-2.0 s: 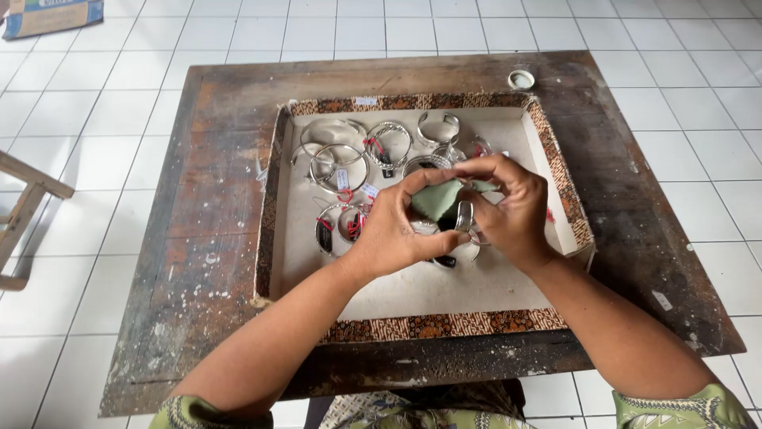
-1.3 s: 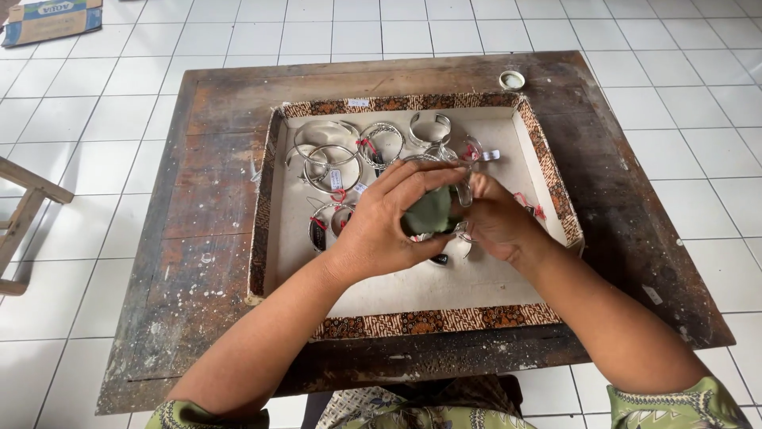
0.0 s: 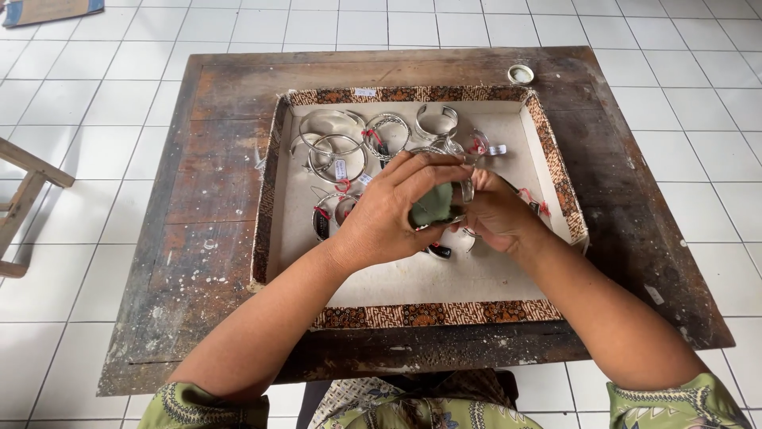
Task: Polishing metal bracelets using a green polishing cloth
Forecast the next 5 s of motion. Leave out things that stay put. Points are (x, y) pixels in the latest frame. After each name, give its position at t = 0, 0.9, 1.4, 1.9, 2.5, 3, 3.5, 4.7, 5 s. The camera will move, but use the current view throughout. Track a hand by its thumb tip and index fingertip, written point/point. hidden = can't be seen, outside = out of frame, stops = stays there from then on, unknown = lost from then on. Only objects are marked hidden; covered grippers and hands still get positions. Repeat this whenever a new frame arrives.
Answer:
green polishing cloth: (432, 205) (447, 195) (431, 206) (438, 195) (434, 208) (437, 205) (435, 197) (448, 186) (440, 189)
silver cuff with black stone: (463, 194) (463, 212) (463, 196) (461, 196) (467, 195) (466, 192) (462, 197) stops
left hand: (455, 220)/(470, 172) (461, 234)/(457, 180) (451, 224)/(472, 173) (455, 231)/(462, 160) (453, 226)/(474, 177) (447, 232)/(464, 172) (453, 233)/(464, 167) (457, 225)/(454, 173) (464, 229)/(462, 155)
right hand: (442, 198)/(438, 187) (458, 190)/(460, 178) (429, 203)/(426, 181) (451, 175)/(470, 174) (444, 192)/(458, 182) (442, 190)/(462, 177) (446, 192)/(459, 180) (459, 177)/(480, 173) (456, 180)/(476, 177)

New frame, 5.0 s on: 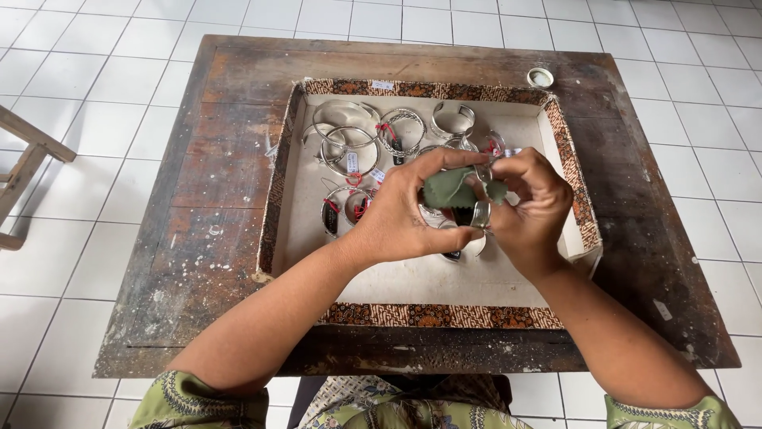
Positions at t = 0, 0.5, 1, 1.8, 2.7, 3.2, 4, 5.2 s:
green polishing cloth: (454, 188) (419, 179) (446, 198) (436, 201) (453, 160) (457, 174) (461, 176) (460, 190)
silver cuff with black stone: (476, 200) (457, 170) (456, 166) (443, 167) (453, 168) (452, 165) (454, 164) (451, 170)
left hand: (480, 231)/(483, 154) (463, 210)/(456, 130) (454, 210)/(457, 126) (426, 143)/(441, 130) (455, 185)/(449, 150) (457, 196)/(442, 145) stops
right hand: (470, 181)/(492, 178) (452, 196)/(459, 206) (448, 201)/(460, 204) (437, 207)/(442, 205) (481, 168)/(464, 169) (466, 178)/(462, 175) (473, 182)/(476, 181) (467, 192)/(472, 191)

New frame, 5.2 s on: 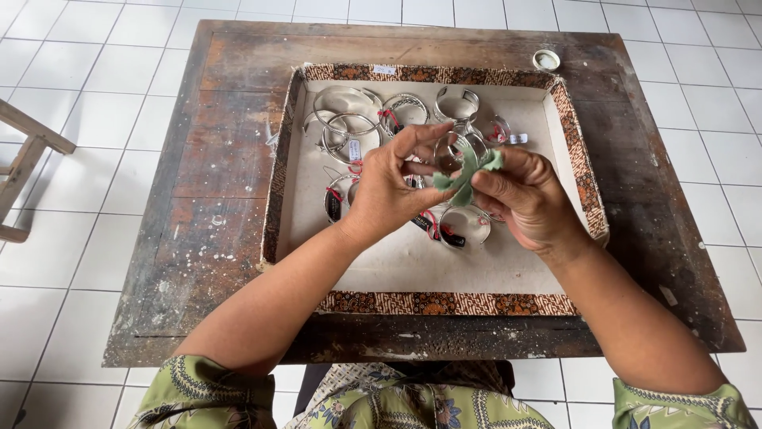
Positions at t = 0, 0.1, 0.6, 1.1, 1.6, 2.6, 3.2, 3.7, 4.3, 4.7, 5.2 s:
green polishing cloth: (466, 175) (466, 174) (473, 177) (474, 186) (471, 184) (447, 160) (452, 153) (458, 165) (452, 166) stops
left hand: (466, 181)/(451, 125) (464, 179)/(450, 123) (465, 185)/(458, 122) (469, 193)/(459, 130) (472, 185)/(462, 130) (459, 181)/(439, 145) (460, 178)/(451, 120) (466, 186)/(460, 127) (468, 189)/(457, 129) (468, 184)/(460, 122) (465, 180)/(455, 122)
right hand: (473, 177)/(478, 177) (477, 174)/(481, 173) (497, 176)/(484, 174) (494, 182)/(488, 191) (480, 181)/(476, 176) (462, 154)/(455, 156) (480, 141)/(470, 159) (470, 148)/(470, 166) (463, 157)/(462, 166) (458, 151)/(455, 162) (461, 159)/(459, 169)

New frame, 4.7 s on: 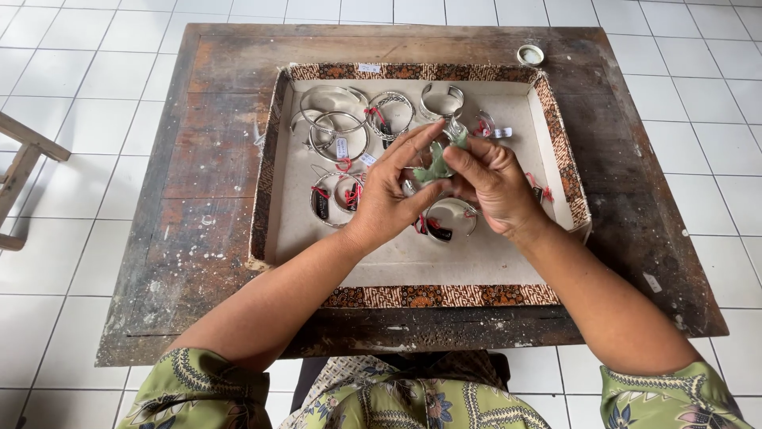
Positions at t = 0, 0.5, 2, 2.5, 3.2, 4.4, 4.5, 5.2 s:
green polishing cloth: (438, 162) (435, 164) (430, 150) (431, 130) (436, 135) (426, 113) (428, 111) (521, 109)
silver cuff with black stone: (438, 149) (435, 148) (425, 165) (431, 161) (435, 171) (421, 151) (422, 151) (494, 136)
left hand: (451, 179)/(440, 118) (448, 174)/(436, 119) (435, 193)/(417, 114) (445, 185)/(424, 122) (439, 164)/(440, 131) (434, 164)/(415, 131) (426, 163)/(405, 135) (415, 156)/(418, 153)
right hand: (441, 147)/(439, 157) (444, 155)/(444, 165) (432, 179)/(424, 161) (446, 160)/(429, 129) (452, 163)/(423, 142) (437, 198)/(419, 129) (424, 195)/(420, 127) (513, 112)/(518, 95)

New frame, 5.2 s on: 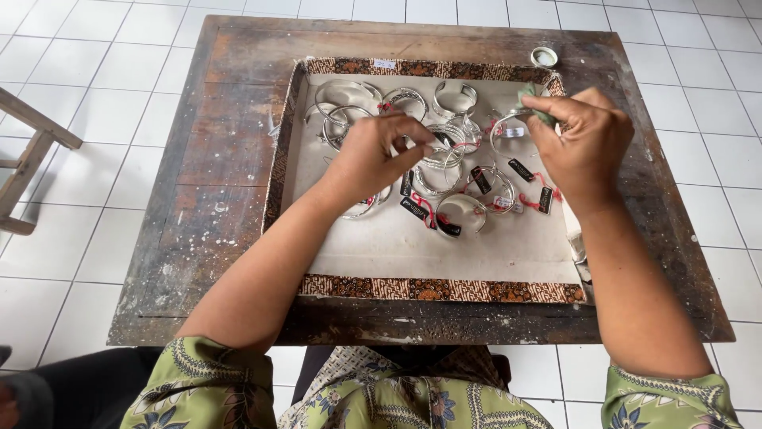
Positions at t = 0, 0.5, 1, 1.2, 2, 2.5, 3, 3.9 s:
green polishing cloth: (536, 107) (525, 141) (521, 140) (525, 164) (543, 123) (500, 124) (463, 141) (457, 158)
silver cuff with black stone: (510, 131) (505, 157) (495, 171) (495, 171) (495, 171) (495, 171) hidden hidden
multi-strand silver bangle: (489, 188) (489, 188) (489, 188) (485, 186) (501, 128) (468, 149) (473, 163) (445, 153)
left hand: (430, 149)/(433, 147) (423, 188)/(428, 187) (429, 161)/(435, 156) (430, 160)/(435, 156) (424, 177)/(427, 160) (458, 165)/(459, 158) (472, 181)/(470, 182) (446, 161)/(449, 165)
right hand: (527, 110)/(533, 93) (520, 145)/(510, 135) (519, 157)/(509, 143) (511, 179)/(506, 174) (534, 125)/(519, 108) (491, 135)/(485, 106) (486, 149)/(462, 135) (456, 154)/(457, 146)

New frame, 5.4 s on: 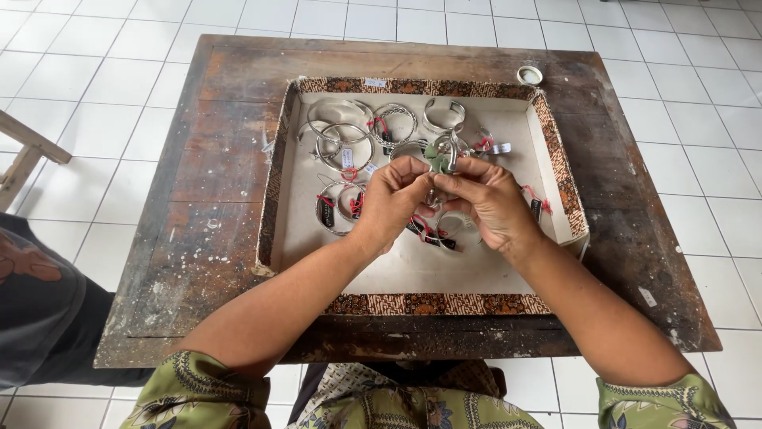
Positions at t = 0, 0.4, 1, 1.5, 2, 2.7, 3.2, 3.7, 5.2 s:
green polishing cloth: (438, 158) (446, 153) (434, 164) (447, 149) (445, 145) (440, 166) (436, 173) (432, 180) (456, 168)
multi-strand silver bangle: (444, 163) (450, 185) (452, 176) (456, 178) (459, 175) (455, 179) (471, 204) (464, 186) (446, 196)
left hand: (437, 175)/(439, 177) (450, 203)/(449, 207) (449, 190)/(451, 192) (470, 212)/(469, 186) (479, 214)/(469, 166) (460, 214)/(463, 144) (458, 209)/(479, 165) (464, 222)/(465, 143) (443, 170)/(449, 196)
right hand: (433, 177)/(437, 169) (455, 155)/(465, 149) (436, 172)/(447, 161) (466, 157)/(463, 148) (445, 162)/(470, 162) (428, 179)/(452, 176) (431, 193)/(443, 191) (428, 188)/(448, 187) (445, 168)/(443, 149)

